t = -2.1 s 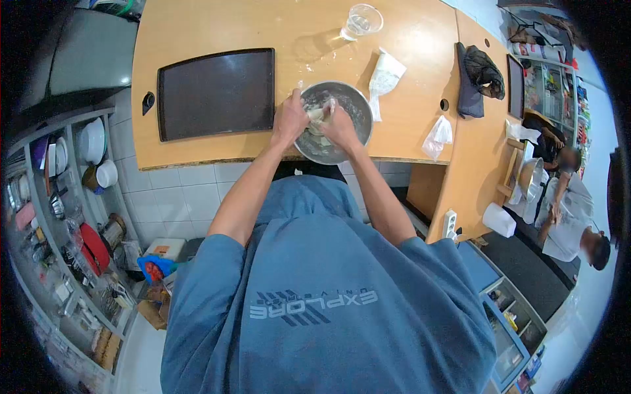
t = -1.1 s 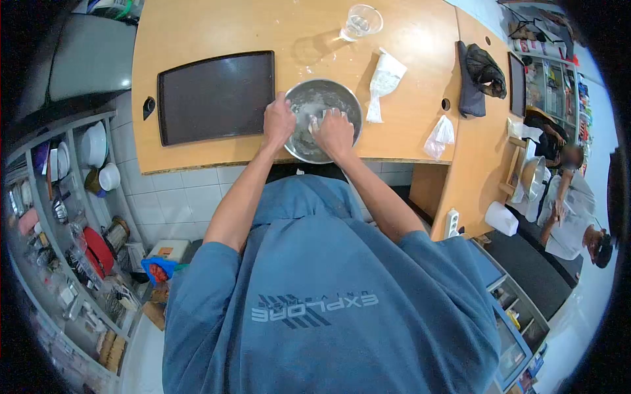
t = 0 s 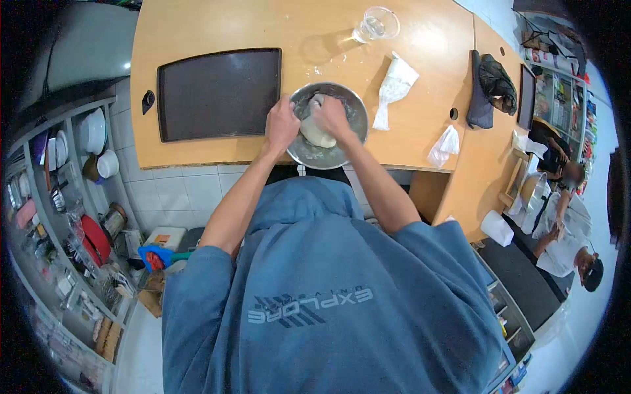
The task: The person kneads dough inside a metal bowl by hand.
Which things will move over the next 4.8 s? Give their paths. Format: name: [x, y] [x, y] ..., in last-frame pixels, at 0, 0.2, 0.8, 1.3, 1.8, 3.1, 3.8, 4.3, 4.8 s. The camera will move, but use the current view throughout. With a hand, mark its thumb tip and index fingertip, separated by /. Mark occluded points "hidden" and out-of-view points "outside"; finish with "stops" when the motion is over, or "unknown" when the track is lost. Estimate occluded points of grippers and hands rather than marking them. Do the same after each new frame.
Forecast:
right hand: [311, 103]/[311, 105] [319, 123]/[321, 111] [315, 130]/[322, 118] [309, 130]/[315, 124] [306, 120]/[315, 109] [307, 127]/[316, 118] [308, 111]/[313, 106] [321, 130]/[329, 110] [320, 137]/[330, 115]

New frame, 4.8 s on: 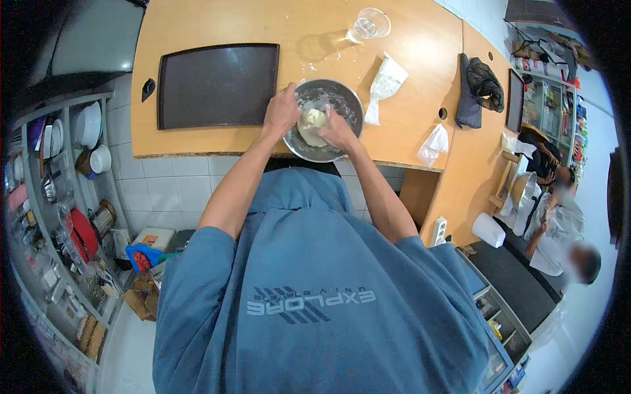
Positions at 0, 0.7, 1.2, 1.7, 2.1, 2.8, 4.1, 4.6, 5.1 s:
right hand: [313, 128]/[324, 108] [318, 106]/[321, 106] [317, 119]/[326, 108] [317, 110]/[328, 105] [299, 117]/[308, 117] [303, 106]/[311, 107] [314, 112]/[327, 118] [323, 112]/[324, 119] [312, 112]/[321, 112]

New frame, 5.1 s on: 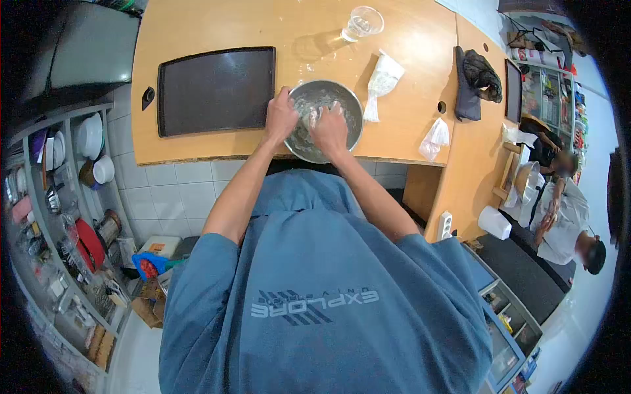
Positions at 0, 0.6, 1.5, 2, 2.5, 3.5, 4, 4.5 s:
pale dough lump: [314, 120] [315, 120] [310, 129] [330, 133] [314, 122] [313, 128] [312, 130] [318, 124]
left hand: [294, 100]/[293, 91] [290, 102]/[291, 90] [294, 106]/[292, 104] [291, 105]/[290, 100] [291, 106]/[290, 101] [294, 104]/[294, 99] stops
right hand: [311, 111]/[320, 112] [313, 121]/[320, 108] [306, 106]/[311, 108] [323, 101]/[321, 117] [316, 112]/[325, 111] [316, 102]/[321, 113] [311, 97]/[315, 104] [327, 117]/[326, 109]

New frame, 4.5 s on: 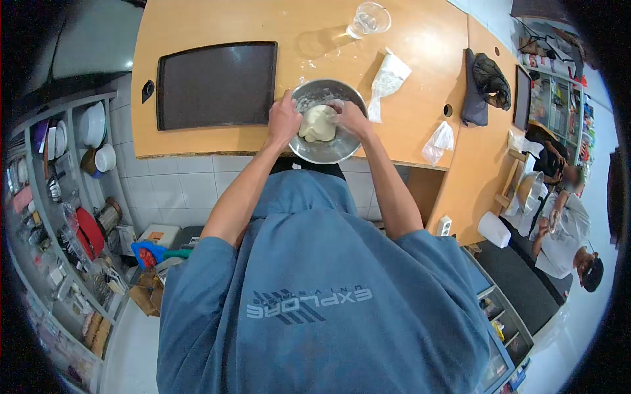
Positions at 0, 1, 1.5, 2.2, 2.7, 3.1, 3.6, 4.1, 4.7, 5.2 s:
right hand: [328, 116]/[327, 108] [327, 101]/[330, 108] [320, 102]/[326, 104] [321, 109]/[323, 118] [321, 103]/[321, 112] [323, 114]/[331, 101] [313, 113]/[327, 105] [320, 105]/[329, 113] [309, 128]/[319, 131] [312, 118]/[317, 123]

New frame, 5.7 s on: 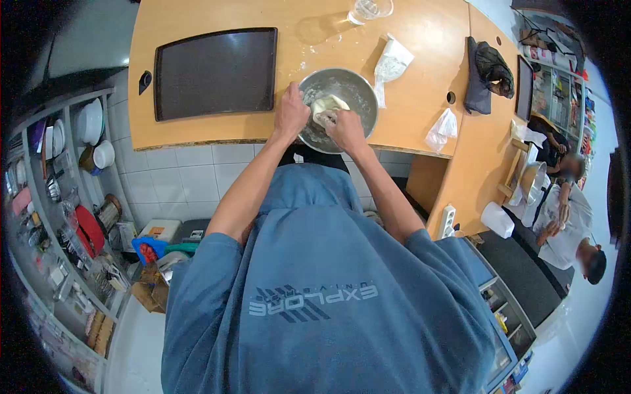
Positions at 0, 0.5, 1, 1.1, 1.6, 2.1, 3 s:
right hand: [320, 120]/[323, 115] [325, 117]/[337, 92] [320, 93]/[332, 90] [315, 104]/[322, 100] [314, 103]/[321, 104] [319, 80]/[324, 84] [320, 91]/[327, 99]

